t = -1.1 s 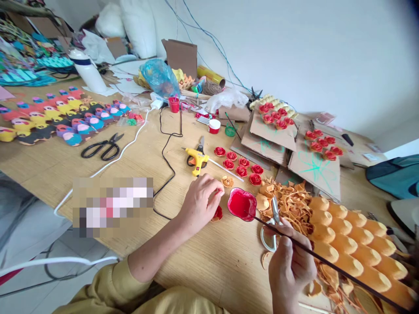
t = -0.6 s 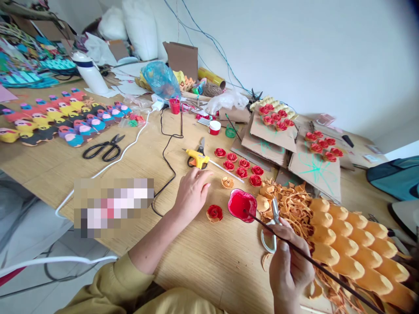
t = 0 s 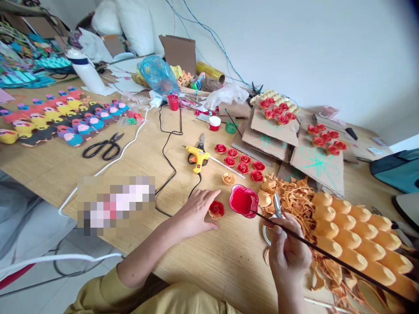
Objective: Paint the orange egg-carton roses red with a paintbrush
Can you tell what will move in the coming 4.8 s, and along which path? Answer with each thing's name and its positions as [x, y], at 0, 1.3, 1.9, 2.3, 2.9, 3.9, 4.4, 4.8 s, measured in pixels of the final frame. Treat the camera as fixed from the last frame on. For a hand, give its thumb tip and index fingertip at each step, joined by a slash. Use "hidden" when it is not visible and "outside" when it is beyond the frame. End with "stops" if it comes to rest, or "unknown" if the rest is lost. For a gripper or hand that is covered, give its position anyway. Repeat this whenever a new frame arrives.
long dark paintbrush: [331, 256] [313, 231] [293, 259] [275, 261] [276, 257] [276, 259] [277, 260] [281, 259]
red and orange egg-carton rose: [216, 209] [222, 201] [224, 207] [224, 210] [225, 211] [224, 210] stops
left hand: [215, 227]/[223, 194] [226, 216]/[227, 195] [227, 219]/[228, 201] [228, 220]/[230, 204] [228, 222]/[230, 204] [225, 219]/[230, 203] [226, 220]/[228, 200] [228, 220]/[227, 200]
right hand: [274, 228]/[270, 225] [269, 218]/[268, 220] [257, 234]/[255, 233] [248, 232]/[245, 232] [256, 233]/[253, 233] stops

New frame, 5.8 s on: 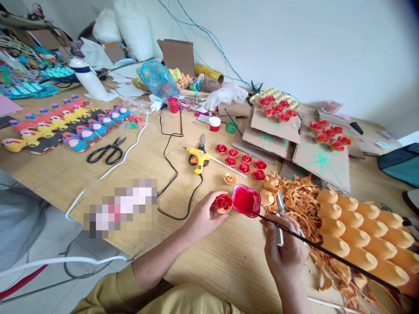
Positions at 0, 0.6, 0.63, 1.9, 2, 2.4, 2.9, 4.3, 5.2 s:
long dark paintbrush: [322, 250] [298, 227] [297, 227] [274, 264] [275, 263] [271, 266] [270, 264] [303, 237] [327, 248]
left hand: [226, 215]/[227, 196] [228, 214]/[227, 195] [228, 214]/[227, 195] [230, 219]/[230, 201] [229, 219]/[229, 200] [231, 220]/[230, 201] [231, 220]/[229, 201] [232, 216]/[227, 199] [233, 219]/[229, 200]
right hand: [270, 225]/[265, 222] [264, 220]/[260, 220] [264, 220]/[260, 220] [253, 234]/[246, 231] [254, 235]/[247, 233] [248, 234]/[241, 232] [249, 236]/[241, 233] [266, 221]/[263, 222] [269, 225]/[262, 223]

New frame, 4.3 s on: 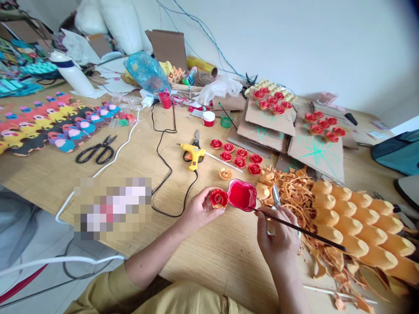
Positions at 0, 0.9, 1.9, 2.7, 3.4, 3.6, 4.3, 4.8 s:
long dark paintbrush: [297, 229] [320, 239] [306, 252] [301, 248] [300, 244] [294, 247] [291, 247] [299, 241]
red and orange egg-carton rose: [219, 199] [220, 202] [220, 200] [216, 198] [220, 201] [221, 204] [222, 206] [223, 209]
left hand: [227, 211]/[222, 194] [228, 214]/[225, 196] [227, 213]/[225, 197] [227, 211]/[218, 194] [229, 213]/[225, 197] [229, 216]/[227, 199] [229, 223]/[229, 202] [228, 226]/[231, 203]
right hand: [261, 215]/[258, 216] [264, 218]/[257, 217] [256, 223]/[249, 217] [257, 226]/[251, 220] [259, 222]/[253, 217] [252, 220]/[244, 215] stops

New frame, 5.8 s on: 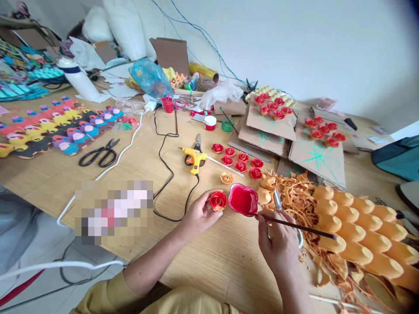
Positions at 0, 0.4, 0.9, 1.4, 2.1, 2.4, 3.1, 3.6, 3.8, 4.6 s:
long dark paintbrush: [293, 225] [310, 229] [306, 257] [293, 262] [289, 263] [290, 262] [295, 264] [314, 262] [309, 246] [326, 248]
red and orange egg-carton rose: [218, 201] [218, 202] [222, 206] [223, 209] [223, 209] [222, 207] [223, 208] [221, 206] stops
left hand: [223, 212]/[222, 193] [226, 213]/[223, 197] [229, 221]/[226, 200] [231, 224]/[227, 202] [232, 224]/[227, 201] [232, 224]/[227, 201] [230, 224]/[227, 202] [229, 222]/[225, 201] [228, 221]/[225, 199] [229, 218]/[224, 199]
right hand: [261, 218]/[258, 219] [267, 221]/[263, 222] [254, 233]/[247, 229] [244, 232]/[238, 229] [245, 233]/[239, 229] [248, 234]/[242, 232] [249, 235]/[242, 232] [260, 231]/[254, 229] [265, 223]/[260, 224] [269, 227]/[263, 225]

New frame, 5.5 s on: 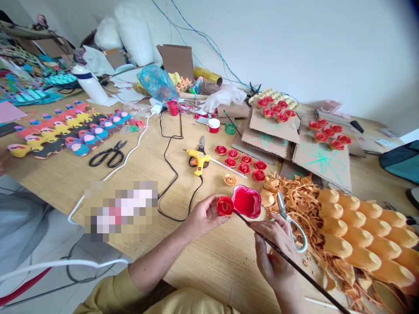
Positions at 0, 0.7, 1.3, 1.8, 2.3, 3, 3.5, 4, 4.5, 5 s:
long dark paintbrush: [288, 260] [288, 260] [304, 253] [297, 230] [315, 253] [301, 264] [307, 265] [300, 265] [293, 266] [299, 264]
right hand: [257, 235]/[250, 231] [259, 234]/[251, 232] [264, 224]/[259, 223] [263, 221]/[260, 222] [266, 230]/[259, 227] [257, 232]/[251, 227] [258, 234]/[252, 229] [253, 236]/[247, 232] [254, 237]/[246, 233] [256, 234]/[250, 229]

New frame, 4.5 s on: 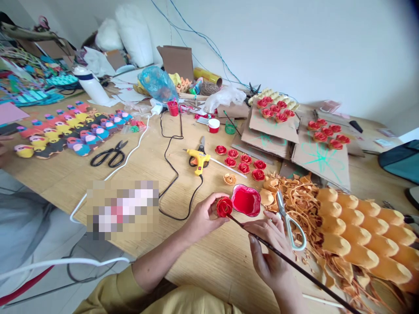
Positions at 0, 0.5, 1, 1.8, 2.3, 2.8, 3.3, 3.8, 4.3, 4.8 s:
long dark paintbrush: [291, 263] [298, 261] [310, 260] [297, 225] [324, 252] [305, 261] [307, 262] [307, 259] [278, 259] [271, 261]
right hand: [253, 235]/[245, 231] [256, 232]/[249, 227] [262, 230]/[257, 225] [265, 218]/[262, 220] [268, 228]/[262, 226] [258, 232]/[250, 228] [258, 233]/[252, 230] [261, 232]/[254, 227] [251, 232]/[245, 227] [248, 236]/[240, 229]

